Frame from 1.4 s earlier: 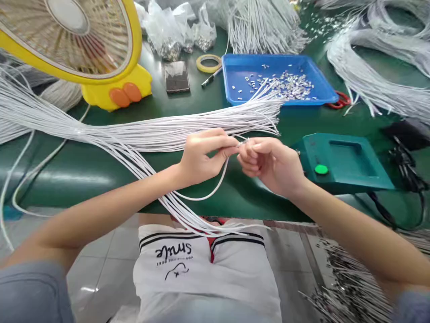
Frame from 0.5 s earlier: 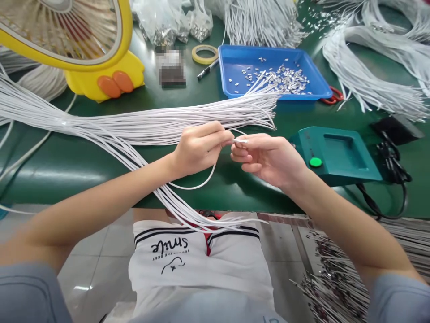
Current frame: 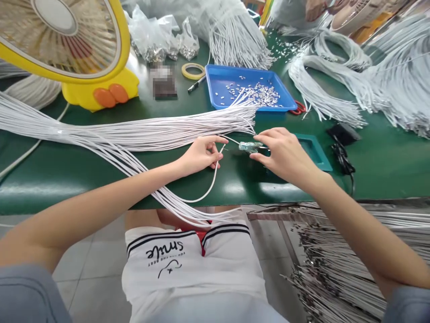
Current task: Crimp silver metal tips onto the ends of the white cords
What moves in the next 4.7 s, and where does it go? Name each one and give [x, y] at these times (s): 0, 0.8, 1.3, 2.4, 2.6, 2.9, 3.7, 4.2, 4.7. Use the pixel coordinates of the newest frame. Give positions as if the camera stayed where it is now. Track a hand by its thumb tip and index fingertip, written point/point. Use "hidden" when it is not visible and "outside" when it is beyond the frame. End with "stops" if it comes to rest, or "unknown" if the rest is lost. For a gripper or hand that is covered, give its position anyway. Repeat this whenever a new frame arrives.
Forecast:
white cord: [204, 196] [204, 198] [203, 201] [203, 192] [205, 188] [206, 187] [220, 198] hidden hidden
pale green spring clip: [249, 147] [243, 150] [234, 153] [253, 145] [259, 143] stops
left hand: [224, 156]/[228, 142] [226, 158]/[226, 147] [226, 161]/[227, 150] [228, 142]/[225, 144] [226, 141]/[222, 145] [228, 144]/[224, 146] [232, 187]/[234, 187] [228, 166]/[211, 173] [194, 139]/[199, 143]
right hand: [254, 153]/[253, 143] [253, 153]/[257, 157] [242, 155]/[244, 163] [236, 135]/[235, 126] [223, 138]/[220, 133] [221, 143]/[222, 140] [259, 116]/[245, 130] [218, 145]/[213, 155] [218, 162]/[211, 168]

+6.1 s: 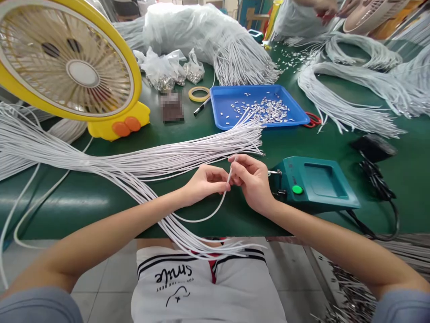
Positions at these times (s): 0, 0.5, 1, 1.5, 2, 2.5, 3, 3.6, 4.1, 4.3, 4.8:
white cord: [208, 217] [208, 223] [204, 227] [197, 230] [202, 225] [205, 223] [206, 223] [207, 222] [207, 220] [207, 221] [210, 219]
left hand: [236, 188]/[230, 189] [230, 177]/[230, 182] [229, 176]/[226, 184] [228, 174]/[225, 186] [225, 172]/[224, 173] [228, 176]/[221, 178] [228, 177]/[224, 178] [230, 182]/[224, 177] [230, 176]/[222, 175] [229, 176]/[224, 175] [232, 180]/[228, 177]
right hand: [231, 162]/[230, 161] [228, 167]/[231, 170] [225, 169]/[226, 171] [228, 169]/[231, 173] [228, 163]/[230, 156] [224, 168]/[224, 162] [230, 161]/[232, 151] [225, 162]/[233, 149] [234, 163]/[234, 155] [228, 163]/[231, 151] [224, 168]/[232, 155]

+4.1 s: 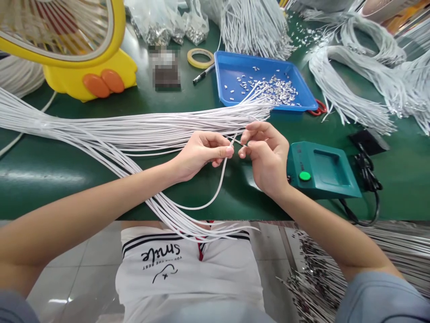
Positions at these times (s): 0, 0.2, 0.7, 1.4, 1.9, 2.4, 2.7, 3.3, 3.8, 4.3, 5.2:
left hand: [243, 155]/[230, 154] [241, 156]/[231, 155] [243, 161]/[236, 158] [242, 158]/[236, 157] [244, 165]/[240, 159] [243, 158]/[237, 158] [243, 155]/[235, 157] [241, 152]/[234, 157] [240, 151]/[233, 158] [242, 160]/[230, 159] [242, 156]/[231, 159]
right hand: [246, 141]/[246, 131] [240, 140]/[244, 126] [236, 145]/[244, 130] [237, 146]/[248, 139] [238, 148]/[253, 138] [239, 146]/[246, 130] [235, 145]/[246, 133] [246, 145]/[247, 134] [231, 147]/[250, 141] [241, 147]/[239, 130] [243, 144]/[238, 140]

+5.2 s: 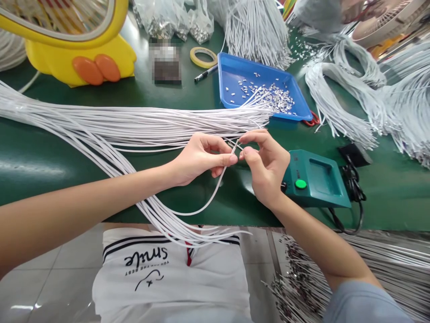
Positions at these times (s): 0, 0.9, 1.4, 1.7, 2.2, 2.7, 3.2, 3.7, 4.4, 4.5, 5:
white cord: [204, 207] [205, 209] [205, 211] [196, 204] [204, 219] [202, 217] [188, 204] [204, 213] [204, 218] stops
pale green spring clip: hidden hidden hidden hidden [261, 162] [259, 160] [258, 158] [257, 157] [247, 162] [244, 163] [242, 164]
left hand: [244, 159]/[231, 161] [244, 154]/[236, 160] [243, 156]/[235, 162] [235, 158]/[227, 159] [252, 155]/[240, 156] [244, 152]/[237, 158] [230, 158]/[232, 167] [230, 166]/[238, 153] [230, 171]/[231, 161] stops
right hand: [245, 147]/[240, 142] [246, 143]/[244, 149] [236, 145]/[236, 153] [237, 150]/[240, 160] [261, 148]/[259, 133] [242, 146]/[237, 145] [237, 166]/[244, 175] [262, 163]/[261, 155] [252, 169]/[254, 170] [250, 170]/[252, 170] [248, 163]/[249, 160]

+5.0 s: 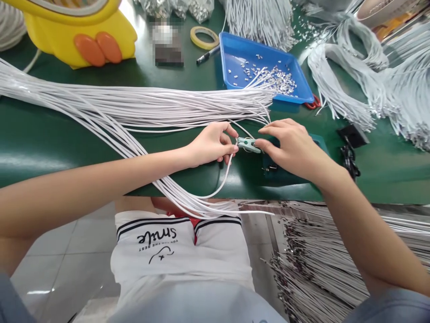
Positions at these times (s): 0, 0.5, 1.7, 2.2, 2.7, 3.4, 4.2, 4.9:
white cord: [214, 194] [216, 191] [217, 179] [253, 174] hidden hidden hidden hidden
white cord: hidden hidden hidden hidden hidden [244, 135] [211, 171] [208, 183]
pale green spring clip: [248, 144] [261, 138] [261, 138] [261, 138] [261, 138] [261, 138] hidden hidden
left hand: [237, 148]/[236, 138] [245, 145]/[243, 137] [250, 110]/[244, 121] [243, 186]/[240, 192] [204, 118]/[206, 125] [239, 123]/[222, 130] [259, 132]/[249, 134] [257, 148]/[248, 153]
right hand: [255, 141]/[254, 140] [296, 124]/[280, 124] [248, 139]/[236, 149] [268, 148]/[253, 152] [253, 151]/[245, 158] [222, 163]/[212, 168] [270, 125]/[265, 113] [267, 126]/[258, 133]

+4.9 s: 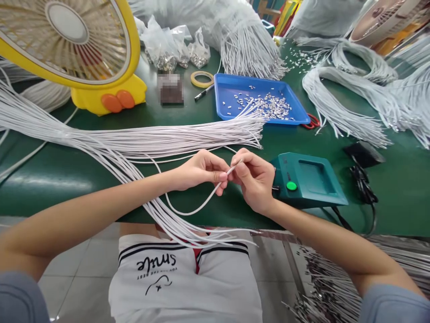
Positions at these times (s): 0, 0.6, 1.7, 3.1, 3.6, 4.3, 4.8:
left hand: [233, 179]/[229, 182] [233, 177]/[230, 181] [230, 177]/[226, 174] [234, 180]/[226, 173] [234, 185]/[227, 176] stops
right hand: [239, 159]/[235, 164] [229, 164]/[228, 169] [227, 163]/[233, 150] [231, 160]/[236, 149] [230, 158]/[237, 148] [229, 159]/[236, 147] [235, 157]/[238, 147]

